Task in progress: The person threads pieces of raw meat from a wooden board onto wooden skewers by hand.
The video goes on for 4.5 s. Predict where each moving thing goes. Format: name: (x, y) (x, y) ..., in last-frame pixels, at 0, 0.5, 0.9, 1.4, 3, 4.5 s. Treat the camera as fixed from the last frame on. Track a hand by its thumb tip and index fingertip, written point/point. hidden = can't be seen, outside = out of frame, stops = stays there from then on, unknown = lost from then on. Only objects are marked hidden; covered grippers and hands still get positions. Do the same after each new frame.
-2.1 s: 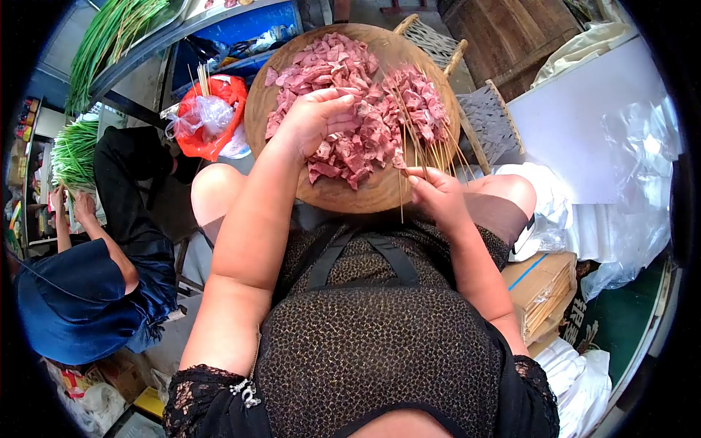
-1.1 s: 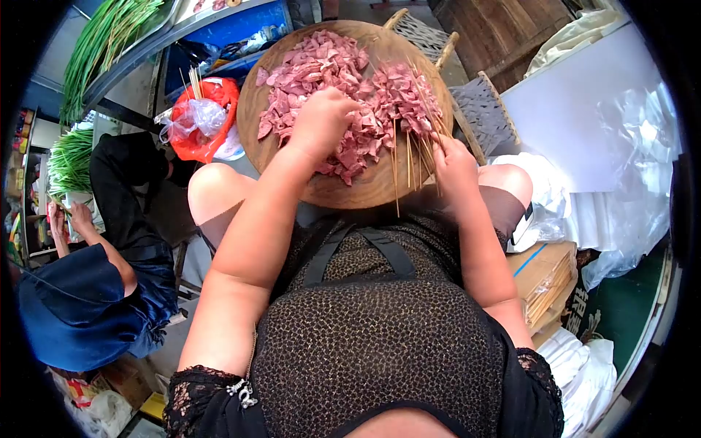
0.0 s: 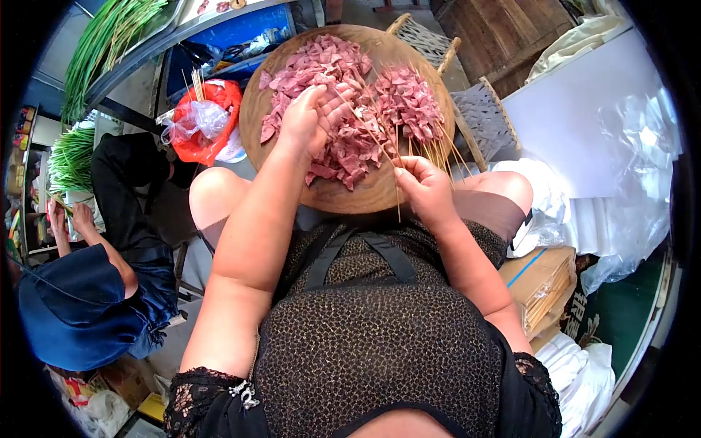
wooden skewer: (381, 149) (379, 148) (388, 148) (385, 152) hidden (433, 160)
small piece of raw meat: (326, 90) (331, 92) (340, 95) (344, 102) hidden hidden
left hand: (323, 88)/(333, 82) (325, 86)/(336, 86) (337, 91)/(347, 92) (339, 94)/(349, 90) (377, 134)/(374, 125) (351, 120)/(353, 120)

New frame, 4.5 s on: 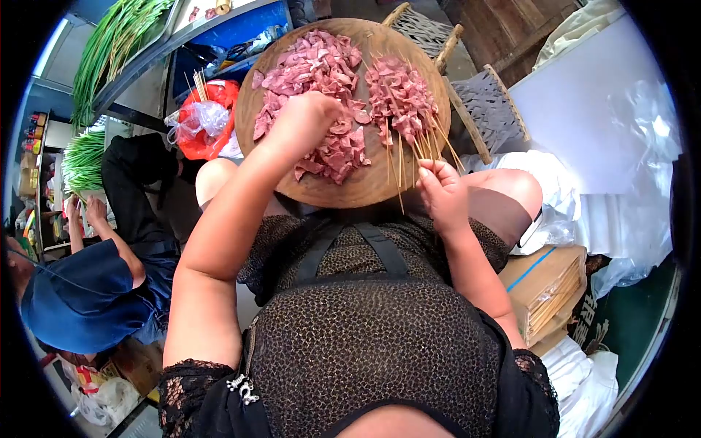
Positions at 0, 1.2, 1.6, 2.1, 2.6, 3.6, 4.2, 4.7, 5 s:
wooden skewer: (417, 152) (349, 140) (356, 143) (356, 142) (357, 141) (327, 150) (370, 139) (349, 142) (353, 144)
pink piece of raw meat: hidden (293, 77) (310, 83) (303, 83) (306, 85) (294, 91) (365, 126) (349, 143) (353, 146)
left hand: (331, 115)/(334, 115) (294, 81)/(299, 74) (313, 87)/(317, 84) (299, 80)/(308, 76) (300, 83)/(310, 77) (287, 86)/(302, 84) (321, 118)/(305, 118) (285, 81)/(295, 76) (285, 78)/(297, 74)
right hand: (423, 169)/(419, 163) (370, 166)/(366, 159) (370, 163)/(367, 156) (373, 164)/(370, 158) (376, 163)/(373, 157) (344, 169)/(338, 164) (380, 154)/(376, 147) (375, 174)/(369, 168) (379, 176)/(373, 171)

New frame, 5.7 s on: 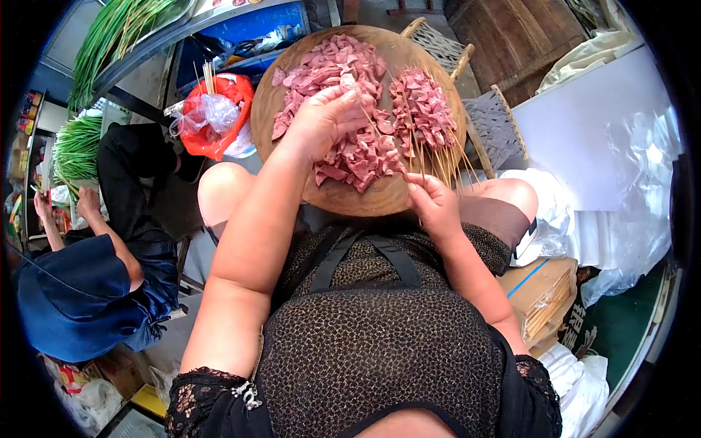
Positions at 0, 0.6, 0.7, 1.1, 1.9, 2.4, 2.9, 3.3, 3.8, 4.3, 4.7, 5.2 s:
wooden skewer: (394, 158) (391, 161) (390, 161) (393, 151) (411, 152) (408, 153) (404, 156) (410, 154) (391, 161) stops
fatty piece of raw meat: (349, 85) (347, 84) (348, 85) (367, 106) (406, 130) (401, 133) (396, 139) (403, 135) (383, 149) stops
piece of raw meat: hidden hidden hidden hidden hidden hidden hidden hidden (333, 88) (337, 87) (349, 93) (364, 112)
left hand: (351, 91)/(360, 89) (343, 83)/(355, 82) (344, 83)/(357, 83) (366, 98)/(373, 99) (327, 104)/(326, 99) (336, 128)/(335, 121) (326, 100)/(334, 89) (367, 125)/(358, 113) (327, 77)/(339, 81) (333, 79)/(343, 79) (343, 84)/(350, 87) (358, 96)/(361, 98)
right hand: (410, 186)/(405, 177) (408, 188)/(402, 179) (406, 188)/(401, 179) (407, 178)/(400, 169) (424, 174)/(418, 165) (420, 175)/(414, 167) (417, 182)/(409, 174) (421, 177)/(414, 170) (411, 186)/(404, 179) (410, 187)/(403, 181) (417, 185)/(410, 178) (412, 184)/(404, 175)

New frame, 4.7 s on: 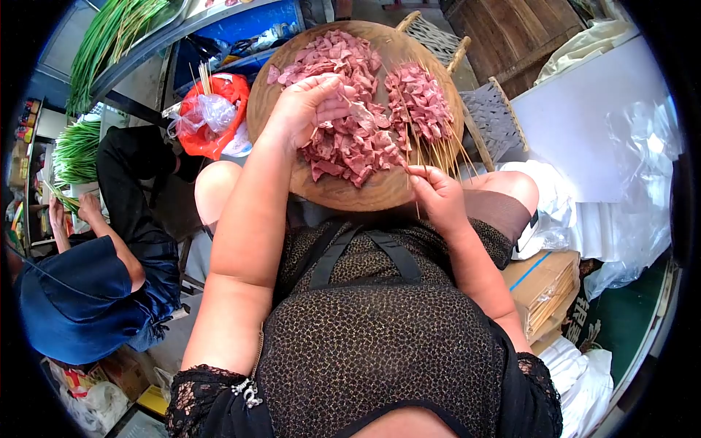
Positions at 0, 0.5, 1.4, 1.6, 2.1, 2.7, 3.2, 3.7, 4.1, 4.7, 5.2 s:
wooden skewer: (392, 152) (389, 152) (387, 142) (392, 140) (424, 137) hidden hidden hidden hidden hidden hidden
wooden skewer: hidden hidden hidden hidden hidden (387, 141) (389, 142) (388, 142) (395, 150) (396, 146) (373, 149)
piece of raw meat: (342, 88) (357, 106) (367, 107) (371, 108) (408, 107) hidden hidden hidden hidden hidden hidden
small piece of raw meat: hidden hidden hidden hidden hidden (333, 82) (335, 85) (345, 93) (381, 128) (387, 135) (367, 142)
left hand: (335, 78)/(343, 81) (351, 90)/(354, 93) (392, 138)/(392, 121) (391, 135)/(390, 116) (342, 116)/(340, 106) (333, 89)/(339, 85) (334, 83)/(341, 80) (343, 90)/(350, 89) (379, 125)/(386, 127) (324, 103)/(331, 90) (313, 80)/(327, 74)
right hand: (414, 178)/(407, 171) (408, 177)/(400, 168) (399, 166)/(393, 159) (404, 165)/(399, 154) (436, 163)/(435, 149) (410, 170)/(404, 162) (413, 173)/(406, 161) (412, 171)/(406, 159) (412, 174)/(405, 163) (410, 168)/(403, 159) (392, 172)/(385, 164)

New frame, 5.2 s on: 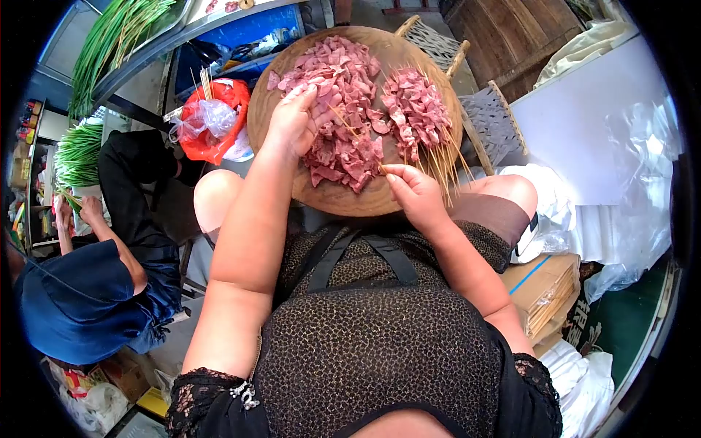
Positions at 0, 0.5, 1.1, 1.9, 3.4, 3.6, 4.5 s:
wooden skewer: (371, 155) (380, 157) (402, 150) (396, 153) (402, 165) (404, 163) (379, 154)
long slice of raw meat: (318, 88) (325, 92) (357, 114) (327, 111) (352, 125) (330, 101) (319, 95)
left hand: (312, 87)/(325, 81) (322, 91)/(328, 92) (361, 133)/(367, 129) (318, 95)/(326, 93) (348, 121)/(348, 115) (334, 108)/(335, 96) (314, 88)/(320, 84)
right hand: (390, 178)/(383, 170) (395, 173)/(390, 167) (371, 146)/(372, 130) (374, 144)/(374, 148) (370, 145)/(369, 142) (381, 143)/(381, 139) (398, 179)/(390, 164)

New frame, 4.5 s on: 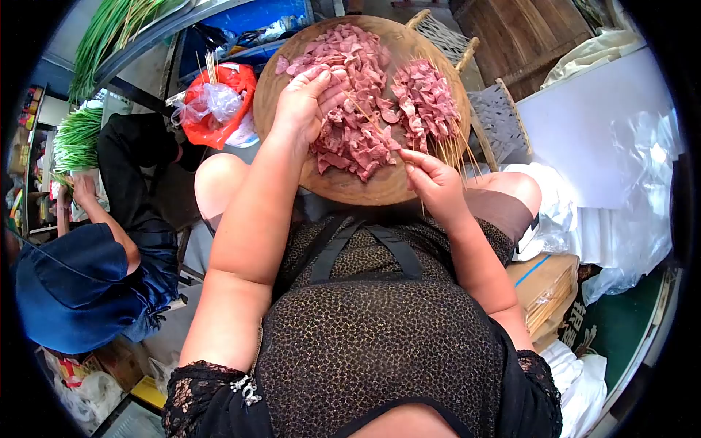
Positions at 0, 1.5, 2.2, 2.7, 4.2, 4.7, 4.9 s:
wooden skewer: (390, 142) (400, 140) (386, 133) (371, 138) (384, 142) (385, 141) (389, 144)
long slice of raw meat: (332, 80) (349, 84) (359, 91) (361, 110) (379, 137) stops
piece of raw meat: hidden hidden hidden hidden (334, 72) (337, 75) (353, 86)
left hand: (327, 73)/(333, 69) (344, 78)/(353, 76) (360, 89)/(367, 85) (362, 99)/(365, 94) (326, 72)/(338, 69) (332, 74)/(346, 71) (343, 79)/(357, 78)
right hand: (409, 168)/(401, 153) (415, 165)/(408, 149) (402, 158)/(393, 149) (381, 164)/(374, 154) (404, 170)/(396, 164) stops

